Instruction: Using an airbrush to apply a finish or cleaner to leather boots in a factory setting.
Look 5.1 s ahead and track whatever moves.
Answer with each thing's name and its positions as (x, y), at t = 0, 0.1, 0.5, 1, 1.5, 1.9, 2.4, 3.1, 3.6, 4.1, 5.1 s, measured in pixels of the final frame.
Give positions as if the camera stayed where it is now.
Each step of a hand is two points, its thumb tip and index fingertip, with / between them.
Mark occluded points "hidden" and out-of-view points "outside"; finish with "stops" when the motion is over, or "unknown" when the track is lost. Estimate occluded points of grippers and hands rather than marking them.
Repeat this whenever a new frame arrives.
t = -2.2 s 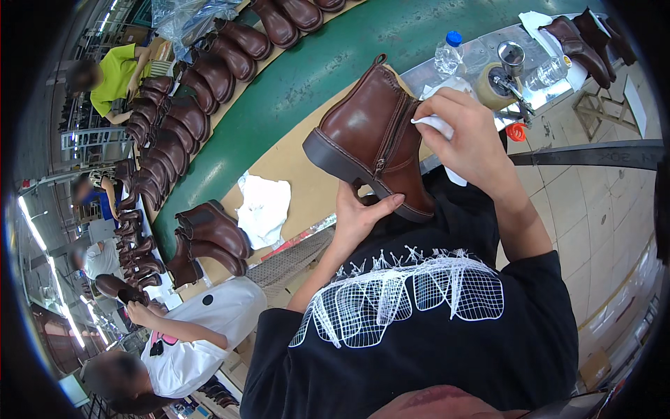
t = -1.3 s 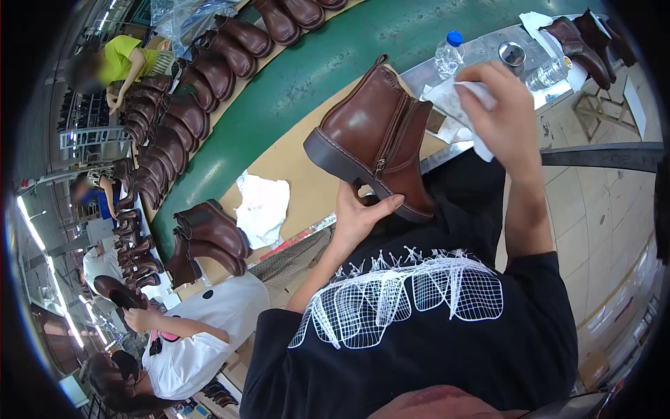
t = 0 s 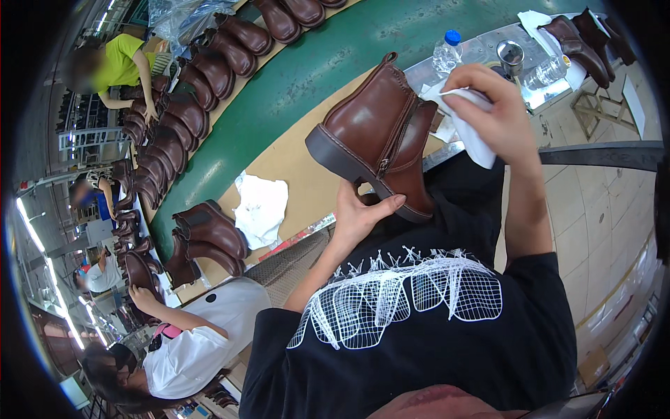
brown leather zip ankle boot: (374, 138) (372, 139) (369, 143) (370, 145) (376, 155) (388, 152) stops
white wiping cloth: (469, 124) (460, 143) (456, 156) (453, 161) (412, 141) (426, 134) (404, 124) (400, 126) (401, 127) (410, 118) (412, 117)
left hand: (401, 198)/(372, 161) (401, 198)/(372, 161) (395, 200)/(371, 164) (388, 200)/(374, 176) (360, 145)/(363, 134) (381, 136)/(380, 125) (384, 139)/(384, 125) stops
right hand: (448, 107)/(447, 98) (443, 118)/(441, 112) (436, 144)/(433, 136) (428, 154)/(427, 145) (388, 138)/(389, 131) (405, 121)/(404, 118) (398, 122)/(395, 115) (396, 124)/(392, 119) (397, 124)/(392, 117) (403, 116)/(399, 108) (402, 115)/(401, 108)

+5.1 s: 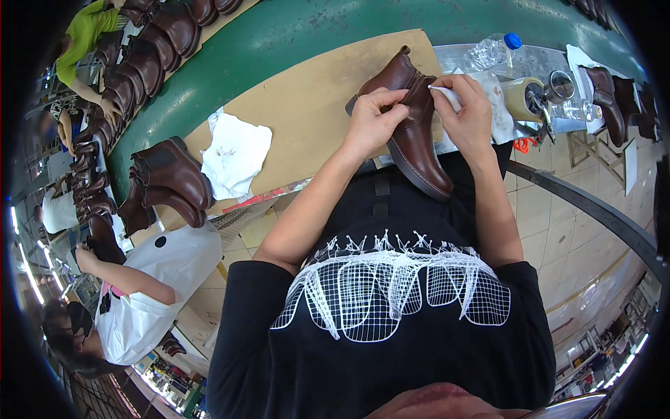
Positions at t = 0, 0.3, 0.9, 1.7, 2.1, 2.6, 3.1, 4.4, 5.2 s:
white wiping cloth: (448, 101) (438, 104) (435, 102) (435, 98) (432, 102) (438, 104) (467, 99) (507, 30) (507, 35)
right hand: (437, 93)/(439, 86) (429, 98)/(431, 89) (425, 97)/(426, 90) (427, 95)/(428, 87) (421, 100)/(424, 91) (428, 99)/(429, 93) (464, 72)/(464, 70) (495, 34)/(509, 23) (502, 33)/(512, 25)

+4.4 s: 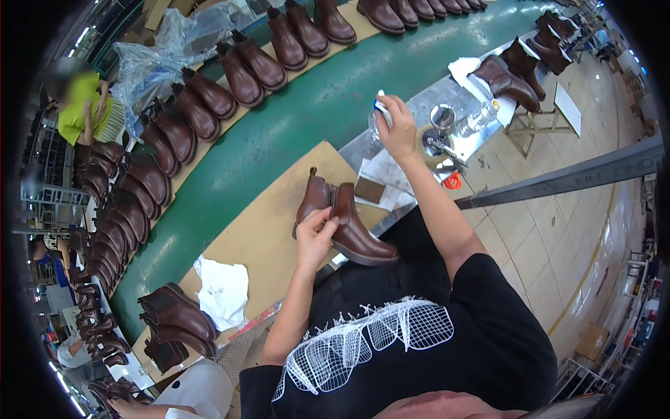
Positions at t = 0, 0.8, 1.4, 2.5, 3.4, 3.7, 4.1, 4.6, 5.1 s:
white wiping cloth: (382, 105) (385, 107) (395, 164) (358, 210) (354, 204) (356, 203) (356, 197) (364, 201) (361, 192)
right hand: (375, 114)/(380, 98) (380, 109)/(385, 96) (386, 150)/(391, 147) (348, 211)/(347, 204) (346, 209)/(342, 201) (347, 207)/(344, 200) (349, 197)/(346, 191) (354, 202)/(352, 196) (349, 193)/(348, 187)

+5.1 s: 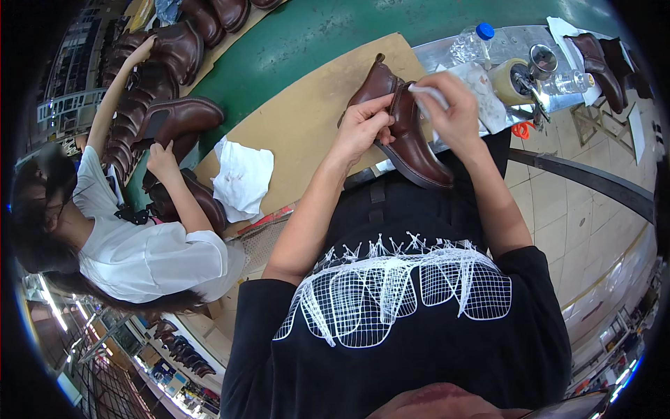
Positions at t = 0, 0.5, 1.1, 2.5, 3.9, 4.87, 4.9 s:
brown leather zip ankle boot: (398, 124) (398, 120) (391, 116) (394, 96) (325, 94) stops
white wiping cloth: (432, 98) (450, 74) (443, 91) stops
metal airbrush spray gun with cup: (535, 73) (535, 73) (535, 73) (588, 93) (484, 99) (492, 77) (502, 74)
left hand: (390, 117)/(399, 99) (385, 118)/(387, 102) (380, 136)/(382, 148) (382, 114)/(388, 118) (308, 119)/(315, 95) stops
right hand: (422, 93)/(423, 86) (458, 71)/(460, 64) (503, 140)/(513, 136) (561, 123)/(562, 115) (470, 169)/(469, 138) (487, 143)/(481, 113) (495, 133)/(489, 104)

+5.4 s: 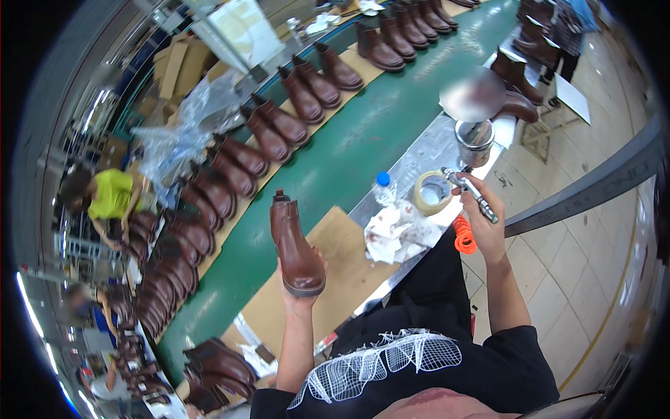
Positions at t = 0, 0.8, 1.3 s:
brown leather zip ankle boot: (296, 249) (349, 76) (370, 53)
metal airbrush spray gun with cup: (473, 159) (480, 129) (484, 135)
left hand: (279, 259)/(303, 247) (353, 100)/(365, 100) (376, 70)/(380, 73)
right hand: (464, 192)/(460, 178) (479, 147)/(472, 144) (477, 154)/(474, 152)

